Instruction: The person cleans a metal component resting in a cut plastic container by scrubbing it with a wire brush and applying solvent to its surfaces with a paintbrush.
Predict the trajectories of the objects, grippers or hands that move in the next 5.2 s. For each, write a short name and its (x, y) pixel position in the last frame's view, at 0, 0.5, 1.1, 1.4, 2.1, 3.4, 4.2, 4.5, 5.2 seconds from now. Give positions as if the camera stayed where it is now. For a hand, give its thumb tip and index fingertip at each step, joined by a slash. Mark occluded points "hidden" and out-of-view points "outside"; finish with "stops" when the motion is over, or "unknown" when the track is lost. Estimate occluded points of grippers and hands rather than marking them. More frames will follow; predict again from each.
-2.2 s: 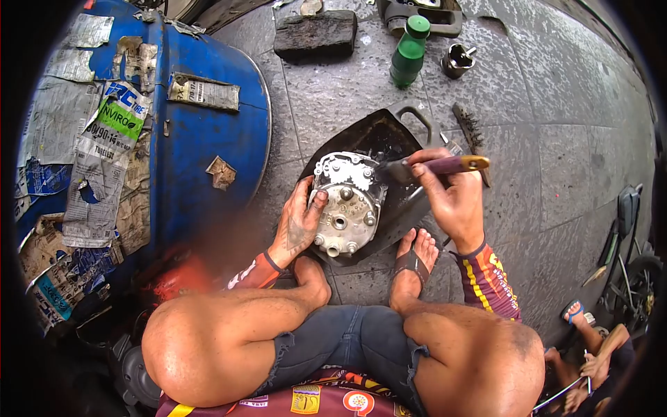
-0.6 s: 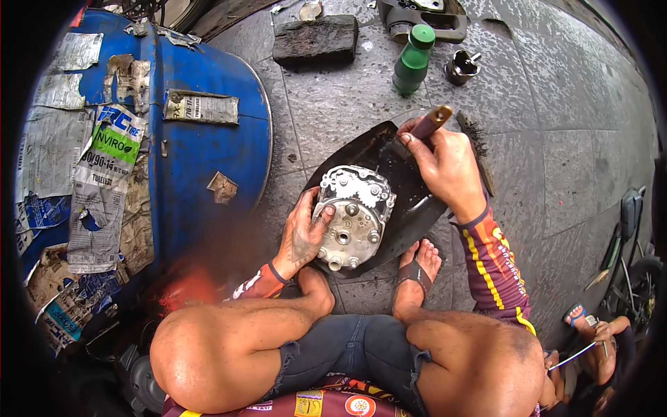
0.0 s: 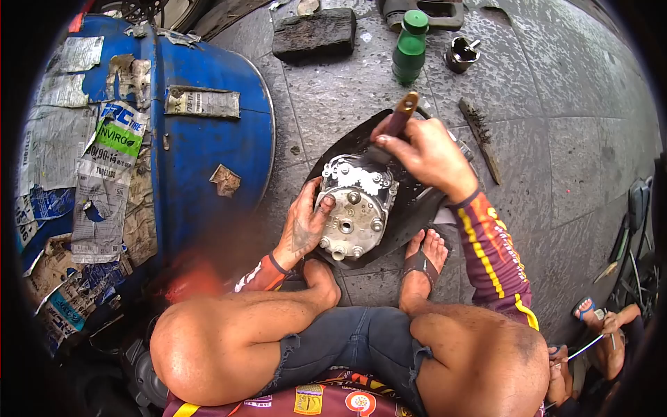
silver metal compressor body: (354, 207) (356, 207) (352, 208) (343, 207) (335, 206) (334, 201) (340, 202) (357, 207) (386, 212)
purple-handled paintbrush: (394, 127) (409, 128) (389, 114) (421, 136) (395, 153) (366, 143) (394, 155) (432, 165) (422, 149)
left hand: (336, 194)/(322, 178) (317, 191)/(321, 178) (336, 196)/(324, 181) (317, 195)/(311, 182) (298, 191)/(311, 190) (298, 188)/(304, 183) (308, 196)/(301, 184) (290, 216)/(324, 182) (370, 248)/(418, 204)
right hand: (381, 140)/(381, 136) (398, 138)/(403, 133) (379, 127)/(390, 129) (409, 145)/(410, 142) (396, 158)/(394, 145) (378, 154)/(382, 149) (395, 169)/(399, 157) (421, 168)/(424, 162) (413, 155)/(415, 149)

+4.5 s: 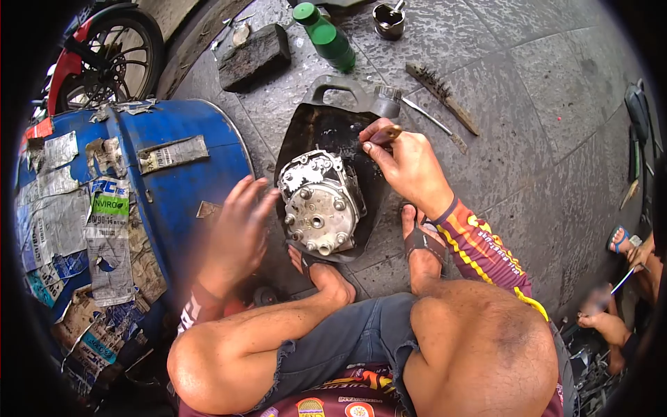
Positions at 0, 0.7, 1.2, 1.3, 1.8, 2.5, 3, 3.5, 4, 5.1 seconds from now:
silver metal compressor body: (320, 203) (347, 200) (341, 170) (336, 172) (329, 181) (330, 195) (321, 184) (320, 185) hidden (319, 183)
purple-handled paintbrush: (379, 139) (371, 127) (353, 120) (345, 116) (337, 124) (327, 121) (391, 180) (371, 187) (373, 197) (371, 167)
left hand: (263, 228)/(278, 189) (350, 239)/(379, 182) (359, 187)/(322, 131) (351, 197)/(317, 130) (321, 226)/(313, 136) (341, 233)/(282, 173) (326, 202)/(275, 165) (324, 203)/(274, 165) unknown
right hand: (368, 146)/(370, 139) (363, 135)/(365, 129) (347, 126)/(347, 117) (338, 126)/(340, 119) (325, 132)/(327, 126) (326, 127)/(330, 116) (373, 191)/(373, 189) (364, 196)/(359, 188) (374, 211)/(365, 207) (371, 181)/(362, 177)

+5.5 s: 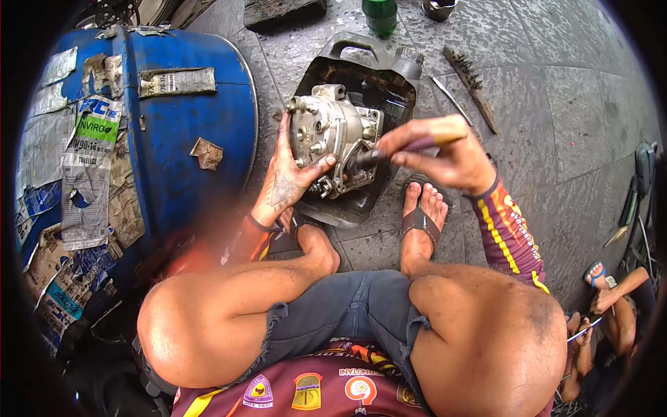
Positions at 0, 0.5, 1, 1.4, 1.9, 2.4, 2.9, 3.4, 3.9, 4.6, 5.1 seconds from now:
purple-handled paintbrush: (406, 147) (397, 175) (393, 170) (406, 144) (406, 139) (357, 90) (377, 86) (352, 81) (363, 81) (292, 47) (382, 85)
right hand: (396, 160)/(389, 151) (386, 177)/(377, 164) (386, 176)/(381, 167) (395, 163)/(390, 153) (392, 153)/(387, 141) (362, 93)/(364, 89) (368, 97)/(375, 88) (355, 91)/(360, 85) (362, 89)/(358, 83) (291, 61)/(303, 53) (374, 86)/(372, 82)

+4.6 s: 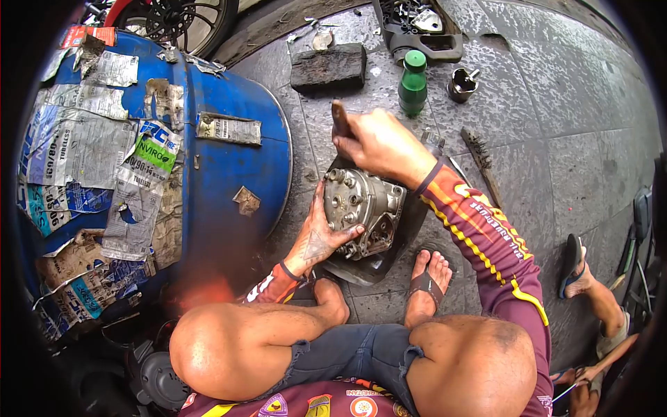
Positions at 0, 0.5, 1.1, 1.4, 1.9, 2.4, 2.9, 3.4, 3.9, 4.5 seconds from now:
silver metal compressor body: (361, 210) (361, 208) (361, 209) (362, 208) (371, 222) (370, 227) (370, 229) (373, 233) stops
purple-handled paintbrush: (341, 127) (411, 172) (382, 152) (402, 139) (410, 139) (396, 147) (378, 157) (361, 160) (374, 165) (358, 174)
left hand: (362, 231)/(320, 181) (362, 232)/(320, 180) (363, 220)/(321, 179) (363, 215)/(324, 177) (373, 254)/(333, 187) (368, 269)/(328, 197) (368, 270)/(331, 197) (369, 275)/(339, 206) (375, 280)/(365, 219) (383, 271)/(377, 232)
right hand: (339, 140)/(349, 134) (405, 173)/(403, 169) (386, 164)/(389, 156) (397, 154)/(405, 153) (406, 154)/(412, 153) (390, 164)/(396, 157) (382, 167)/(387, 159) (368, 176)/(373, 167) (382, 168)/(377, 158) (353, 186)/(348, 180)

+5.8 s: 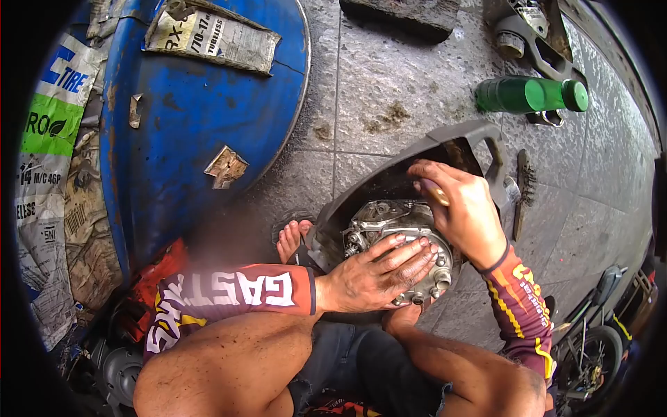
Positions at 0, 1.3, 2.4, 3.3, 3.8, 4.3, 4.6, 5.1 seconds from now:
purple-handled paintbrush: (430, 190) (439, 182) (475, 204) (465, 239) (458, 275) (451, 236) (485, 217) (488, 218)
cut black plastic jug: (404, 212) (404, 212) (404, 212) (430, 214) (439, 237) (439, 225) stops
left hand: (405, 294)/(429, 262) (404, 293)/(431, 269) (407, 308)/(427, 256) (359, 221)/(333, 221) (395, 207)/(374, 187) (390, 235)/(361, 186) (387, 242)/(361, 186) (382, 246)/(356, 193)
right hand: (426, 186)/(419, 170) (424, 195)/(417, 184) (462, 206)/(461, 191) (456, 242)/(459, 230) (451, 269)/(455, 260) (455, 246)/(455, 231) (475, 221)/(471, 213) (480, 221)/(481, 213)

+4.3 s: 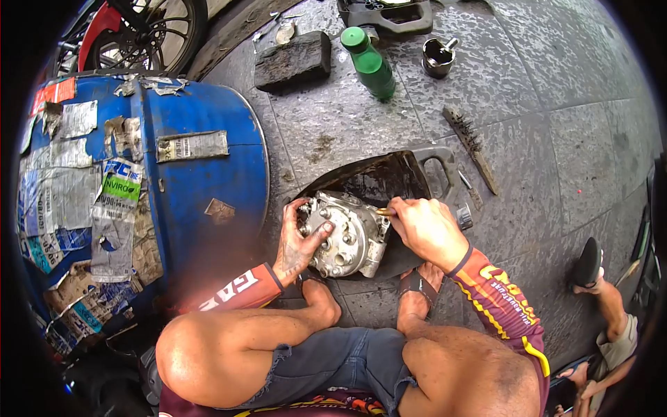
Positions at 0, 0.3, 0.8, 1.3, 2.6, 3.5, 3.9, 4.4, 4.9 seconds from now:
purple-handled paintbrush: (388, 212) (386, 179) (383, 177) (364, 174) (351, 183) (349, 174) (362, 183) (366, 182) (414, 240)
left hand: (331, 226)/(308, 201) (331, 233)/(306, 200) (328, 237)/(305, 207) (330, 234)/(305, 202) (332, 237)/(304, 203) stops
right hand: (395, 219)/(393, 206) (373, 185)/(373, 181) (371, 182)/(376, 177) (358, 180)/(363, 175) (340, 188)/(339, 182) (341, 187)/(343, 180) (350, 186)/(349, 182) (364, 186)/(364, 180) (424, 248)/(408, 230)

